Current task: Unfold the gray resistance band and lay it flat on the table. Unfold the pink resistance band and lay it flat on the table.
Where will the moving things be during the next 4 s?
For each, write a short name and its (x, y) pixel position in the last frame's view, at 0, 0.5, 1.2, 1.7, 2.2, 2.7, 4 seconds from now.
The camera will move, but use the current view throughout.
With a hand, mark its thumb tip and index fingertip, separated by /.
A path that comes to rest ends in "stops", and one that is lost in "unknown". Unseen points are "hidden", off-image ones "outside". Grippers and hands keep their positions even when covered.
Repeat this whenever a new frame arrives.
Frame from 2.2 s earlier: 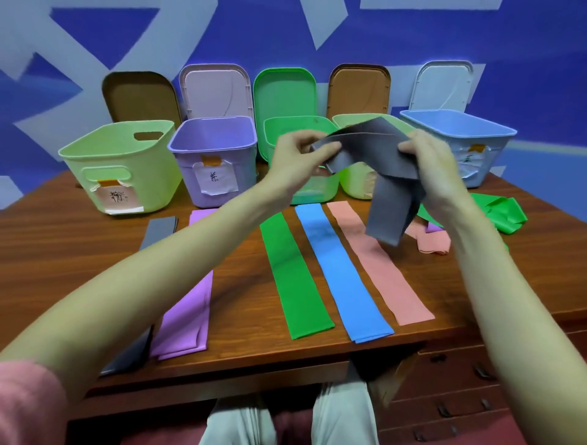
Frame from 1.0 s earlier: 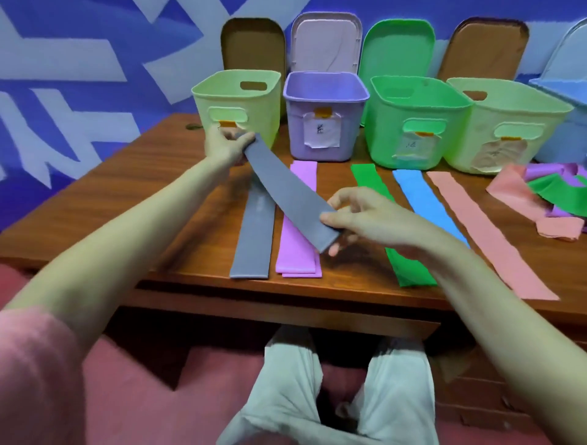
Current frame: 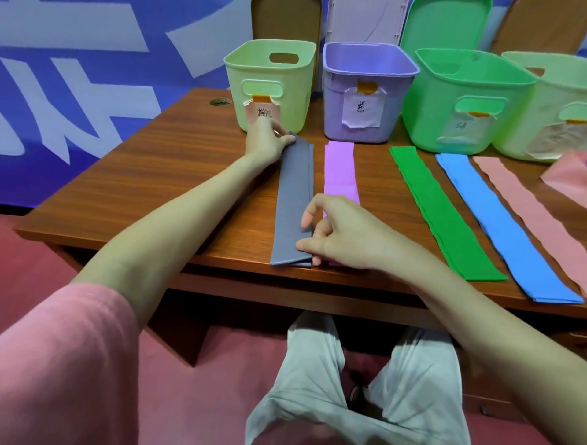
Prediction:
gray resistance band: (294, 193) (303, 182) stops
salmon pink resistance band: (569, 179) (569, 179) (569, 179) outside outside outside outside
left hand: (295, 135)/(287, 139) (298, 134)/(283, 135) (532, 184)/(534, 179) unknown
right hand: (293, 241)/(302, 225) (319, 225)/(328, 220) outside outside outside outside (543, 138)/(538, 140)

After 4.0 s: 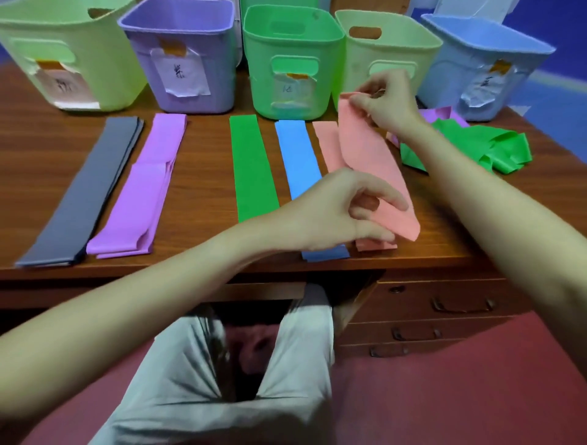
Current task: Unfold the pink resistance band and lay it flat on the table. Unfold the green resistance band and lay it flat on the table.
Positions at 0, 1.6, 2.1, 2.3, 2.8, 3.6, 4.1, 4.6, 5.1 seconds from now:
salmon pink resistance band: (371, 163) (350, 183) stops
green resistance band: (459, 145) (459, 145) (445, 149) (496, 115) (526, 87) (527, 68) (491, 54) (293, 148) (240, 170)
left hand: (382, 233)/(394, 213) (388, 226)/(384, 224) (400, 179)/(402, 166) (430, 151)/(430, 107) (469, 65)/(459, 99) outside outside (226, 63)/(226, 66) (227, 91)/(230, 92)
right hand: (350, 97)/(350, 100) (360, 118)/(357, 112) (448, 156)/(455, 151) (488, 94)/(490, 91) (510, 53)/(522, 47) (458, 118)/(489, 65) (459, 138)/(458, 136) (360, 176)/(358, 166) (274, 210)/(276, 214)

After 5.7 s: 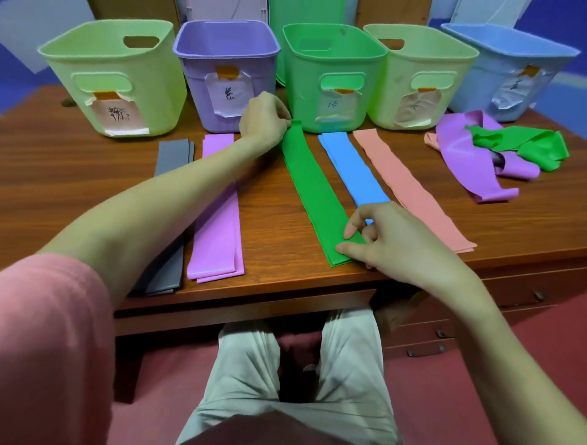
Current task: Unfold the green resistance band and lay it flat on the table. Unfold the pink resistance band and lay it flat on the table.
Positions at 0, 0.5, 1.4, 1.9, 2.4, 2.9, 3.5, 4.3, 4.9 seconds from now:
purplish pink resistance band: (466, 158) (466, 158) (528, 116) (512, 59) (470, 40) (452, 45) (332, 152) (205, 185) (215, 197)
left hand: (288, 121)/(289, 120) (313, 123)/(309, 122) (485, 132)/(487, 101) (501, 47)/(501, 54) outside outside (249, 91)/(244, 78) (194, 105)/(193, 105) (215, 124)/(214, 125)
right hand: (334, 245)/(348, 237) (375, 199)/(381, 215) (550, 106)/(548, 98) (542, 98)/(546, 69) (473, 105)/(470, 102) (493, 72)/(481, 77) (400, 164)/(402, 165) (221, 239)/(213, 231) (212, 250)/(213, 241)

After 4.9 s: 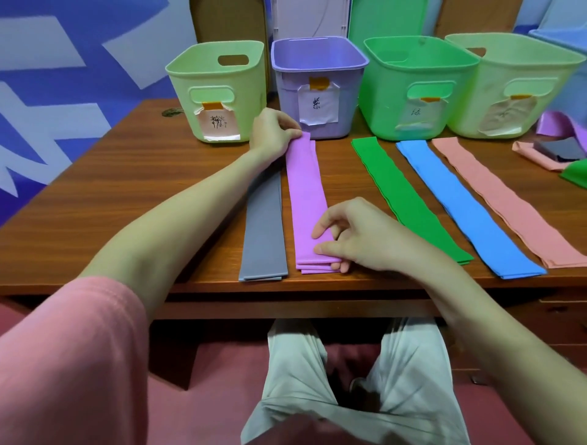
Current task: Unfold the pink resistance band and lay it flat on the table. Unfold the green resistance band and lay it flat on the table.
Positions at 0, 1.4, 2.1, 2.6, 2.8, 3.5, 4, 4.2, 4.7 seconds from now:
purplish pink resistance band: (308, 197) (358, 162) stops
green resistance band: (576, 172) outside outside outside outside outside outside outside (512, 123)
left hand: (300, 131)/(298, 133) (559, 178)/(564, 160) outside outside outside outside outside outside (432, 39)/(435, 43)
right hand: (311, 245)/(311, 236) outside outside outside outside outside outside outside (560, 166)/(563, 159)

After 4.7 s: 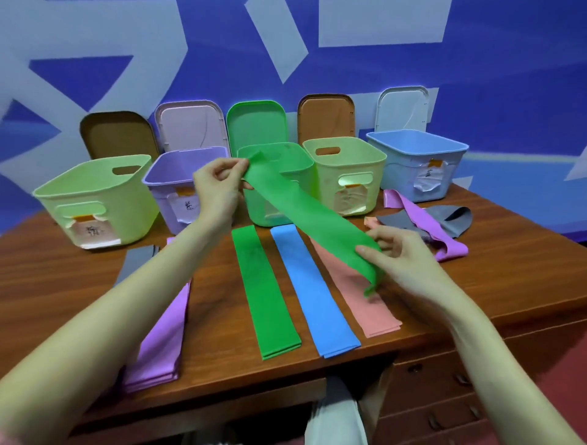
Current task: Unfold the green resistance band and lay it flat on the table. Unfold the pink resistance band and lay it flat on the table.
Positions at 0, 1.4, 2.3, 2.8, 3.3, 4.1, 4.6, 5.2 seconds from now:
green resistance band: (314, 218) (262, 287) (265, 302) stops
purplish pink resistance band: (427, 222) (427, 222) (424, 221) (446, 226) (460, 210) (353, 222) (270, 267) (172, 282)
left hand: (246, 162)/(248, 165) (243, 222)/(241, 224) (386, 229)/(391, 218) (440, 241)/(449, 213) (407, 192)/(409, 196) (321, 239)/(321, 243) (212, 274)/(213, 273) (130, 330)/(142, 320)
right hand: (355, 248)/(352, 244) (264, 322)/(273, 320) (428, 251)/(455, 245) (458, 239)/(450, 232) (491, 223)/(477, 213) (416, 220)/(412, 230) (344, 236)/(347, 250) (202, 217)/(220, 227)

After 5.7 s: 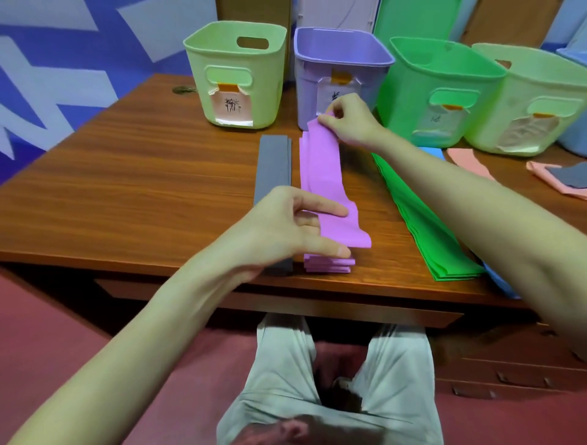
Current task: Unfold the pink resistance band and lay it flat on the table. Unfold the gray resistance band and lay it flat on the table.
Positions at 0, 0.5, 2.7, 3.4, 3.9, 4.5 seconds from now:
purplish pink resistance band: (327, 182) (325, 195) (342, 144) stops
gray resistance band: (571, 174) (571, 174) (586, 184) (568, 139) (436, 136) (349, 152)
left hand: (352, 263)/(350, 216) (351, 262)/(347, 249) outside outside (426, 78)/(437, 75) (288, 95)/(295, 99)
right hand: (320, 116)/(329, 129) (310, 126)/(316, 132) outside outside (544, 178)/(548, 182) (439, 156)/(420, 166)

